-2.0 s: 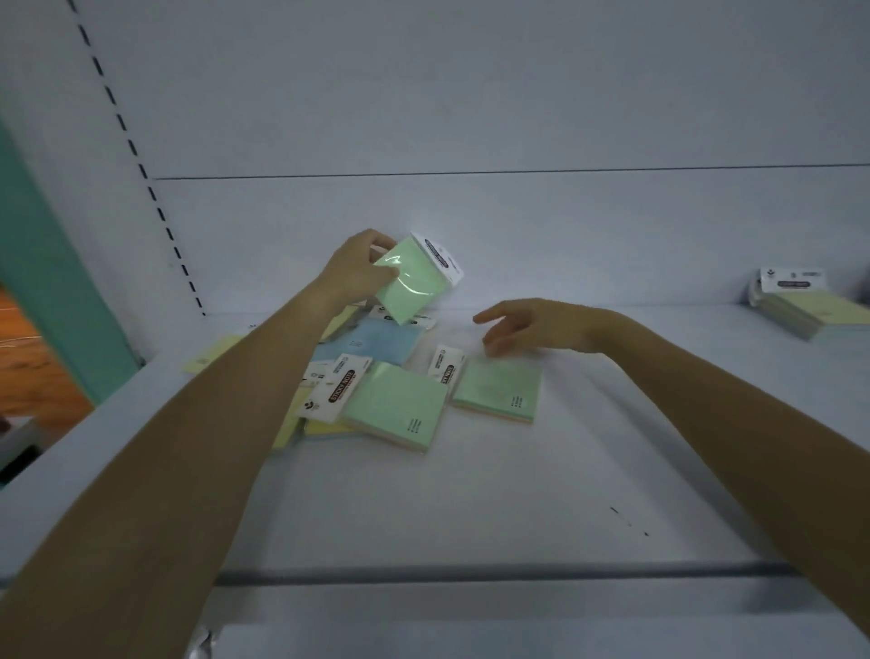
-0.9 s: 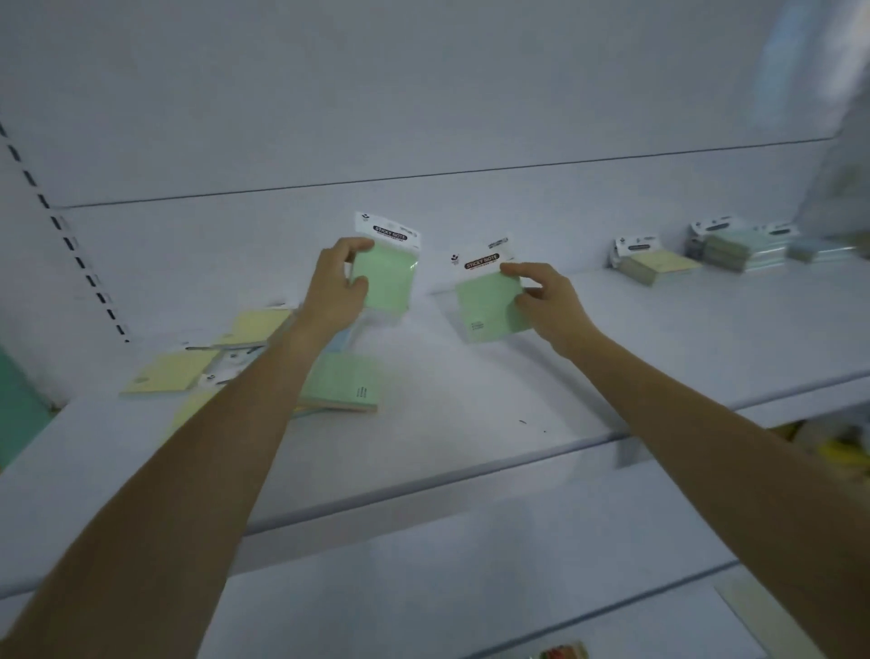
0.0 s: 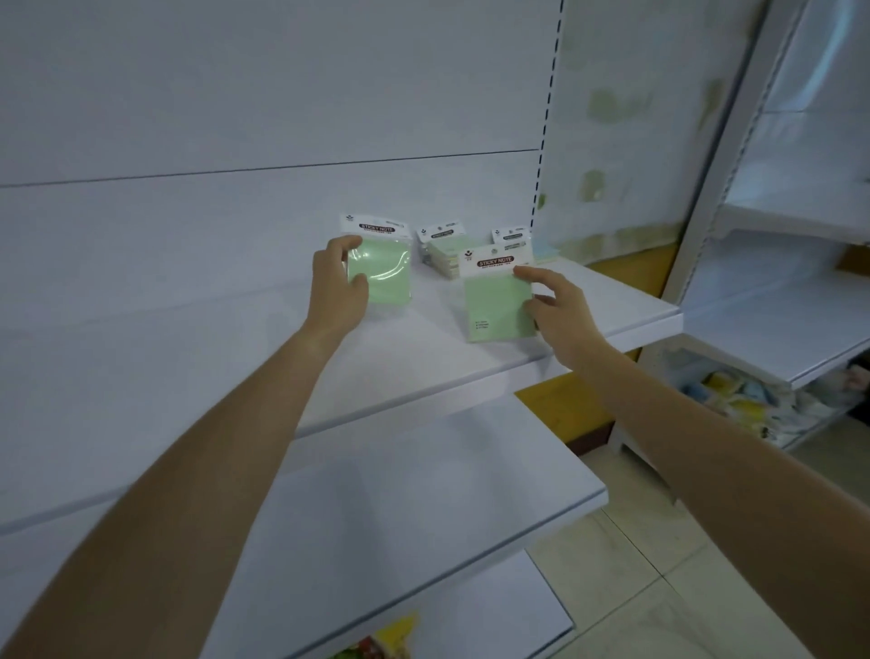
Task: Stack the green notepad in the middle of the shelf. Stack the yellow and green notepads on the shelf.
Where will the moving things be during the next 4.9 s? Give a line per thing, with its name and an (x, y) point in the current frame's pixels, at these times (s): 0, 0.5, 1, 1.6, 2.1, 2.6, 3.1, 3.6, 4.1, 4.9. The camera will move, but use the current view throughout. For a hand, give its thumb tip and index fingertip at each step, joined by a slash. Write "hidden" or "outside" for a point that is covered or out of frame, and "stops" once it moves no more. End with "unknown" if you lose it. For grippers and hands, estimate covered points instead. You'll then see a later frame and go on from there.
green sticky note pack: (379, 262) (402, 213) (394, 203) (454, 228) stops
green sticky note pack: (498, 296) (506, 223) (450, 232) hidden hidden hidden hidden hidden hidden hidden
left hand: (354, 283)/(358, 245) (386, 230)/(382, 199) (381, 219)/(371, 190) (445, 226)/(428, 214) (432, 222)/(417, 215) (169, 302)/(144, 282) outside outside outside outside
right hand: (534, 305)/(514, 271) (537, 229)/(521, 204) (473, 229)/(458, 215) (489, 220)/(478, 214) (477, 201)/(468, 193) (262, 272)/(243, 253) outside outside outside outside

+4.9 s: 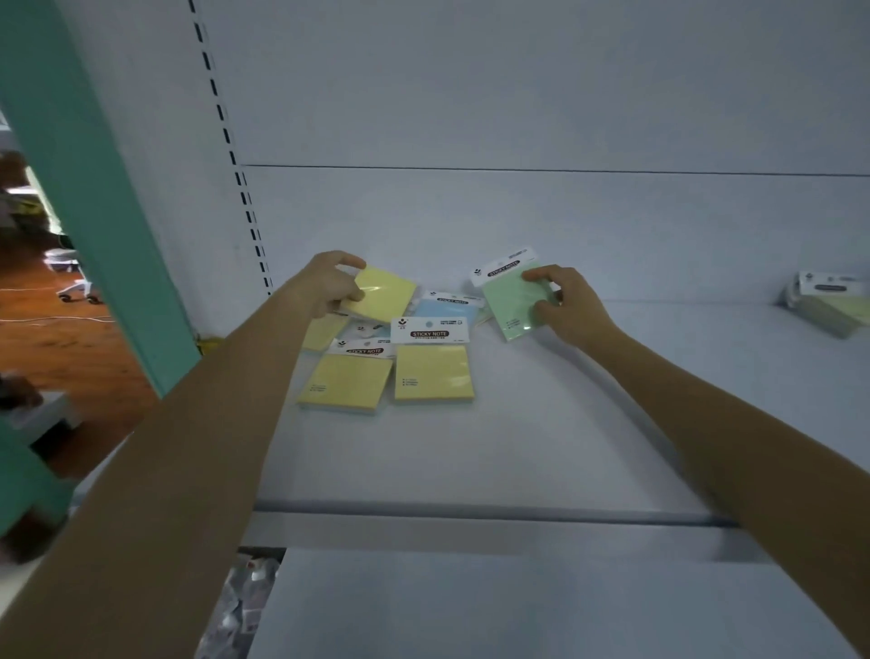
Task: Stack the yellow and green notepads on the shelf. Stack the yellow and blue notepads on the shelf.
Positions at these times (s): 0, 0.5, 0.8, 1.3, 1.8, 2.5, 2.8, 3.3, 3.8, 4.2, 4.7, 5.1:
green sticky note pack: (515, 296) (578, 304) (807, 331) outside outside outside outside outside stops
yellow sticky note pack: (379, 295) (472, 255) (659, 261) outside outside (868, 300) stops
left hand: (359, 299)/(366, 271) (441, 269)/(457, 221) (630, 274)/(640, 225) outside outside/(835, 265) (835, 324)/(780, 328) (833, 333)/(792, 326) (837, 341)/(797, 323) (819, 335)/(772, 320) (570, 322)/(533, 309) (329, 328)/(308, 321) (325, 323)/(310, 301)
right hand: (539, 308)/(525, 277) (624, 320)/(601, 280) (859, 359)/(837, 305) outside outside outside outside outside outside/(838, 311) (667, 349)/(633, 324) (457, 307)/(447, 289) (435, 319)/(440, 294)

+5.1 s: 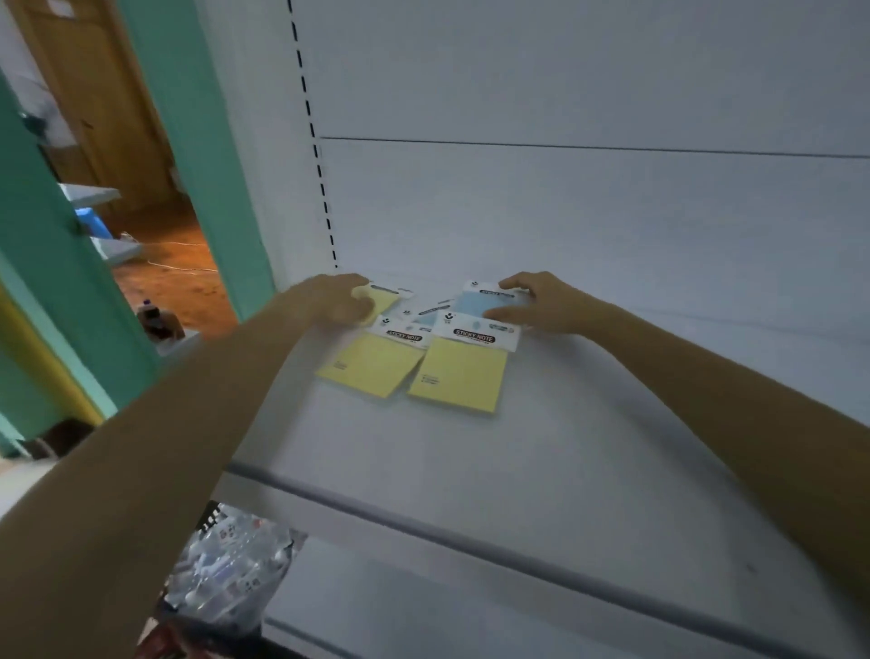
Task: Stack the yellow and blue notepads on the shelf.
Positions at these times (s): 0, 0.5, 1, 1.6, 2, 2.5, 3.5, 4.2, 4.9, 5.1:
yellow sticky note pack: (375, 302) (380, 290) (383, 260) (550, 279) outside outside outside stops
blue sticky note pack: (485, 302) (493, 299) (512, 299) (682, 379) outside outside outside outside outside outside
left hand: (372, 302)/(364, 278) (362, 286)/(380, 251) (352, 265)/(373, 235) (514, 286)/(539, 245) outside outside outside outside outside outside
right hand: (484, 314)/(499, 286) (506, 314)/(518, 287) (526, 315)/(521, 294) (708, 386)/(689, 339) outside outside outside outside outside outside

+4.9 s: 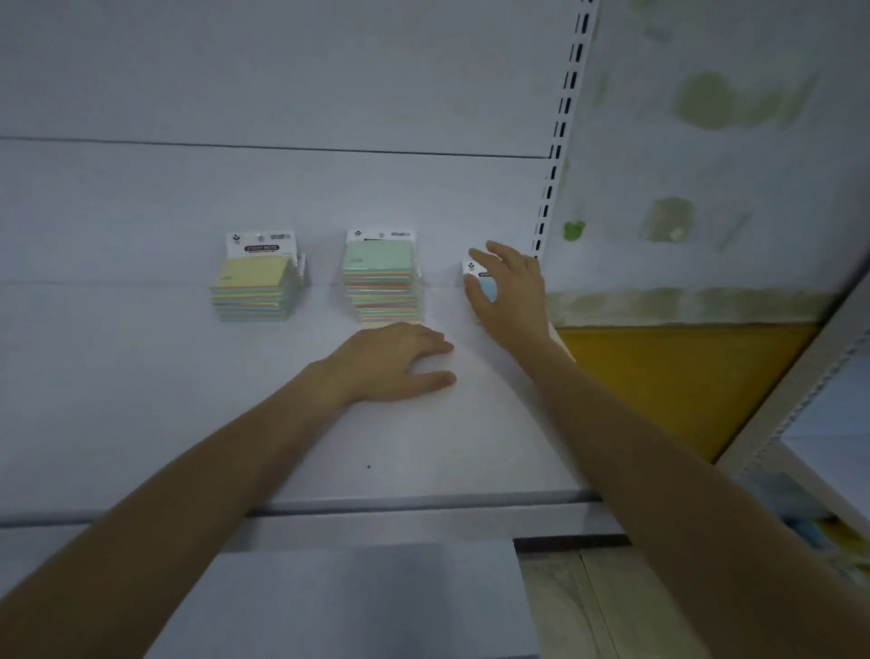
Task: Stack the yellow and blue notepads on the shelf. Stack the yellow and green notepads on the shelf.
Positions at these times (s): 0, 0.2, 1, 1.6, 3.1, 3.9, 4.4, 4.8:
yellow sticky note pack: outside outside outside outside outside (64, 268) (222, 252) (201, 255)
green sticky note pack: outside outside outside outside outside (232, 288) (365, 211) (377, 224)
left hand: (453, 372)/(458, 337) (398, 341)/(401, 323) outside outside outside (94, 274)/(99, 223) (241, 257)/(238, 235) (255, 262)/(280, 253)
right hand: (471, 277)/(473, 254) (402, 273)/(405, 256) outside outside outside (252, 318)/(265, 252) (379, 239)/(392, 187) (397, 237)/(405, 196)

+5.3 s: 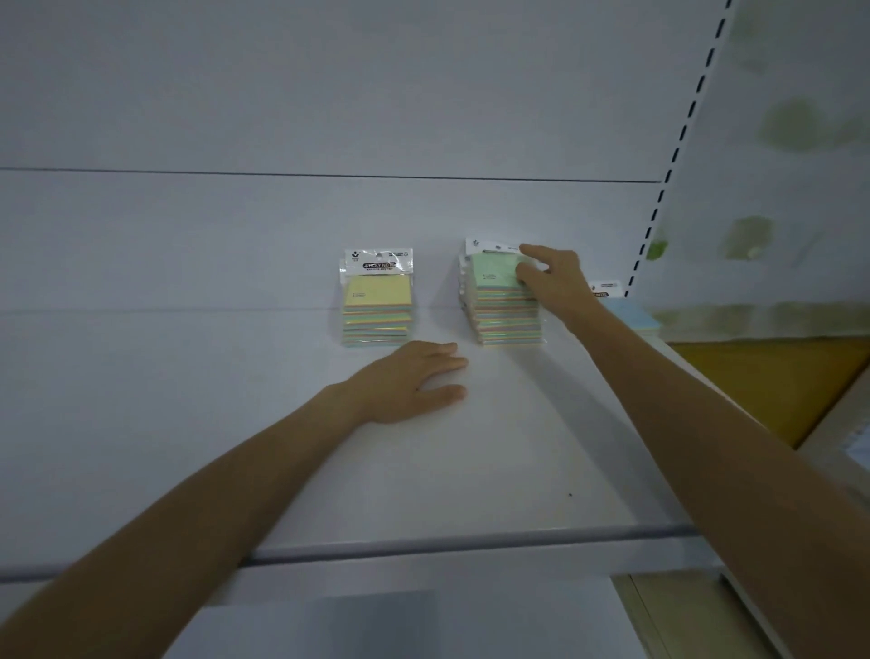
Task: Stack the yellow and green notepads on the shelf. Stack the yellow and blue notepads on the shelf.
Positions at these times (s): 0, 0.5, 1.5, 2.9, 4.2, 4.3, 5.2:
yellow sticky note pack: outside outside outside outside (265, 346) (289, 327) (394, 280)
blue sticky note pack: outside outside outside outside (406, 403) (418, 383) (525, 255)
left hand: (460, 391)/(468, 356) (436, 379)/(433, 350) outside outside (248, 358)/(264, 288) (273, 338)/(282, 275) (383, 242)/(379, 225)
right hand: (511, 268)/(517, 249) (444, 301)/(431, 281) outside outside (449, 434)/(454, 359) (458, 414)/(463, 342) (555, 281)/(554, 224)

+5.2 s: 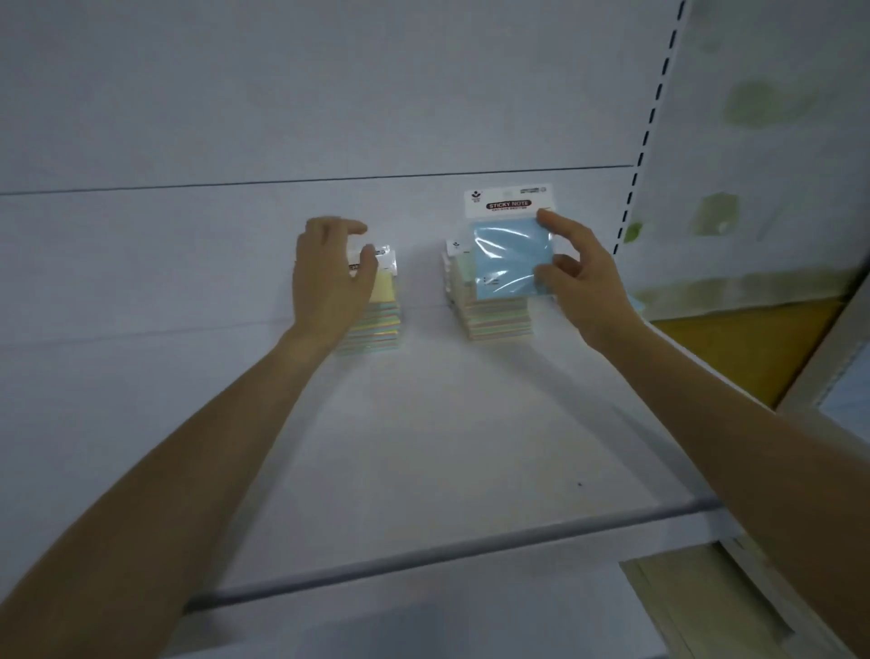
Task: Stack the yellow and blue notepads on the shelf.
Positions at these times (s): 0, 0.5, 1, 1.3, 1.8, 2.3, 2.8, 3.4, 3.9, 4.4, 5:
yellow sticky note pack: (379, 283) (379, 283) (379, 283) (379, 283) (379, 283) (358, 279) stops
blue sticky note pack: (511, 249) (632, 258) (605, 281) (600, 288) stops
left hand: (365, 246)/(359, 229) (605, 357)/(596, 324) (603, 369)/(591, 337) (619, 368)/(588, 340) (390, 282)/(382, 267) (329, 293)/(328, 290) (355, 319)/(331, 288) (353, 307)/(336, 286) (351, 325)/(329, 300) (352, 347)/(330, 305) (356, 315)/(334, 288)
right hand: (542, 272)/(537, 216) (658, 275)/(648, 232) (632, 281)/(620, 256) (629, 279)/(615, 263) (457, 255)/(439, 222) (380, 312)/(390, 282) (374, 326)/(388, 280) (376, 307)/(384, 281) (379, 333)/(385, 281) (382, 339)/(399, 286) (390, 313)/(398, 280)

